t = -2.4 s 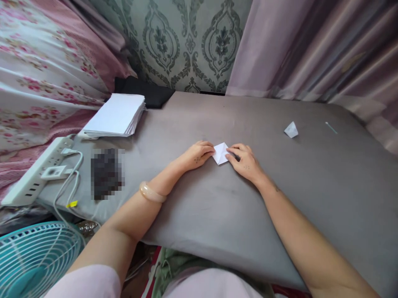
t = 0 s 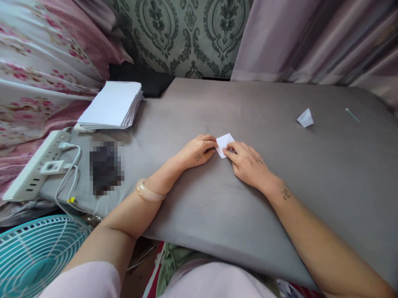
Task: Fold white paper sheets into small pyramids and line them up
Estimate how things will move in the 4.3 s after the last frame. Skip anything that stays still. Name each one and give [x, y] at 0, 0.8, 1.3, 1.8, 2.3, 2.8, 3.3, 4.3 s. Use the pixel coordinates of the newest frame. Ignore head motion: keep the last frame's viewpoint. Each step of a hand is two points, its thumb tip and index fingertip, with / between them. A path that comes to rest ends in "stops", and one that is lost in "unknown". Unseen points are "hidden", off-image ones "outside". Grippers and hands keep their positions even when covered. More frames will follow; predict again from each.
folded white paper: [225, 145] [224, 145] [226, 151] stops
left hand: [214, 150]/[220, 149] [219, 146]/[219, 148] [220, 150]/[220, 151] [218, 145]/[215, 149] [218, 145]/[215, 145] [220, 145]/[226, 143] [218, 149]/[229, 146] [216, 148]/[213, 147]
right hand: [234, 157]/[220, 153] [231, 151]/[223, 148] [233, 153]/[229, 153] [238, 147]/[238, 152] [237, 147]/[240, 152] [235, 146]/[238, 151] [235, 147]/[238, 150] [231, 146]/[225, 144]

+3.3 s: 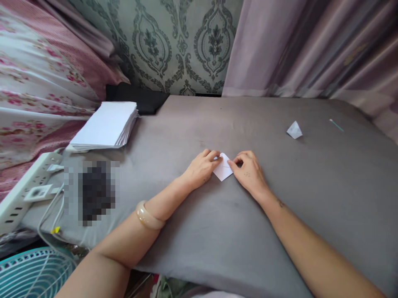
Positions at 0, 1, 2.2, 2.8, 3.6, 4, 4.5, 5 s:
folded white paper: [223, 167] [221, 167] [222, 151] [222, 160] [220, 161] [219, 161] [221, 162] [217, 162]
left hand: [213, 164]/[224, 160] [211, 163]/[208, 162] [219, 158]/[217, 157] [214, 163]/[213, 163] [210, 162]/[207, 166] [210, 162]/[206, 165] [209, 163]/[216, 159] [207, 162]/[210, 155]
right hand: [230, 161]/[233, 164] [226, 161]/[220, 158] [222, 157]/[223, 151] [231, 161]/[224, 162] [230, 161]/[232, 167] [228, 161]/[233, 166] [231, 162]/[233, 163] [234, 164]/[220, 157]

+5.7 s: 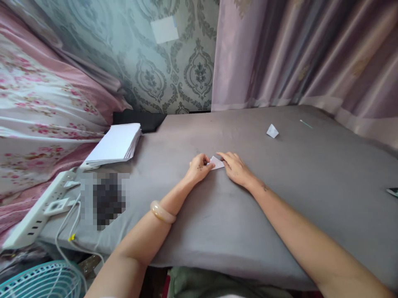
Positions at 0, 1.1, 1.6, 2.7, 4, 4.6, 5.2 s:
folded white paper: [216, 163] [219, 160] [217, 156] [220, 156] [215, 162] [213, 165] [212, 163]
left hand: [213, 165]/[209, 164] [216, 160]/[213, 161] [214, 157]/[212, 158] [213, 154]/[217, 156] [217, 161]/[211, 153] [213, 156]/[213, 160] [210, 159]/[209, 165]
right hand: [226, 162]/[216, 155] [224, 153]/[221, 157] [220, 158]/[223, 156] [221, 156]/[218, 159] [219, 160]/[219, 158] [215, 162]/[214, 167] [217, 161]/[215, 157]

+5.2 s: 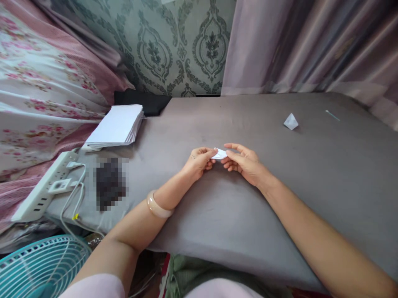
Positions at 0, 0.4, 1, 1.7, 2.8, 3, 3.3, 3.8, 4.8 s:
folded white paper: [219, 154] [218, 155] [226, 157] [231, 161] stops
left hand: [218, 149]/[216, 156] [217, 150]/[215, 150] [223, 159]/[218, 151] [223, 166]/[228, 162] [223, 158]/[222, 161] [221, 157]/[221, 161] [222, 157]/[220, 161] [221, 158]/[217, 160] [221, 158]/[228, 158]
right hand: [225, 152]/[223, 147] [224, 154]/[222, 153] [234, 143]/[236, 145] [230, 151]/[227, 152] [236, 160]/[234, 163] [236, 158]/[236, 164] [235, 158]/[239, 163] [234, 159]/[239, 164] [234, 169]/[227, 159]

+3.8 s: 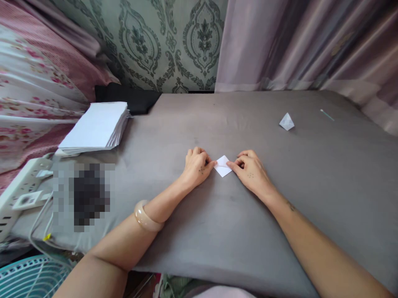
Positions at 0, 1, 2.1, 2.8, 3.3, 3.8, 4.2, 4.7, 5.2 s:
folded white paper: [223, 166] [223, 167] [229, 174] [224, 156] [225, 161] stops
left hand: [214, 162]/[210, 164] [215, 162]/[222, 162] [223, 165]/[220, 164] [223, 162]/[222, 162] [220, 166]/[217, 167] [218, 165]/[216, 166] [214, 162]/[213, 165] [214, 163]/[211, 166] [215, 162]/[223, 163]
right hand: [228, 163]/[234, 168] [228, 176]/[221, 164] [230, 169]/[226, 163] [231, 163]/[231, 156] [234, 163]/[229, 165] [230, 165]/[228, 167] [229, 162]/[231, 166] [229, 161]/[233, 165] [230, 162]/[231, 161]

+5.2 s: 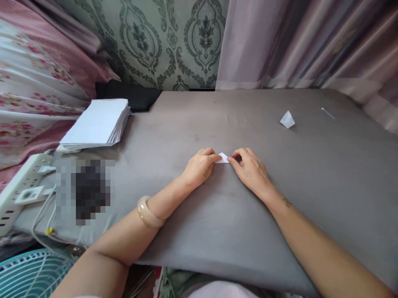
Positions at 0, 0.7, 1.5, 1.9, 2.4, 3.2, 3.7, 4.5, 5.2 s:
folded white paper: [223, 158] [223, 157] [227, 156] [231, 154] [236, 159] [230, 151] [230, 151] [236, 162] [232, 166]
left hand: [215, 159]/[223, 160] [221, 157]/[219, 156] [227, 154]/[222, 154] [230, 157]/[220, 149] [238, 164]/[229, 156] [231, 156]/[228, 157] [229, 153]/[227, 154] [237, 160]/[233, 168] [233, 163]/[226, 163]
right hand: [231, 159]/[232, 159] [227, 168]/[223, 157] [234, 158]/[233, 154] [239, 155]/[240, 153] [237, 159]/[236, 155] [239, 160]/[233, 151] [235, 161]/[233, 158] [240, 159]/[236, 169] [235, 164]/[234, 166]

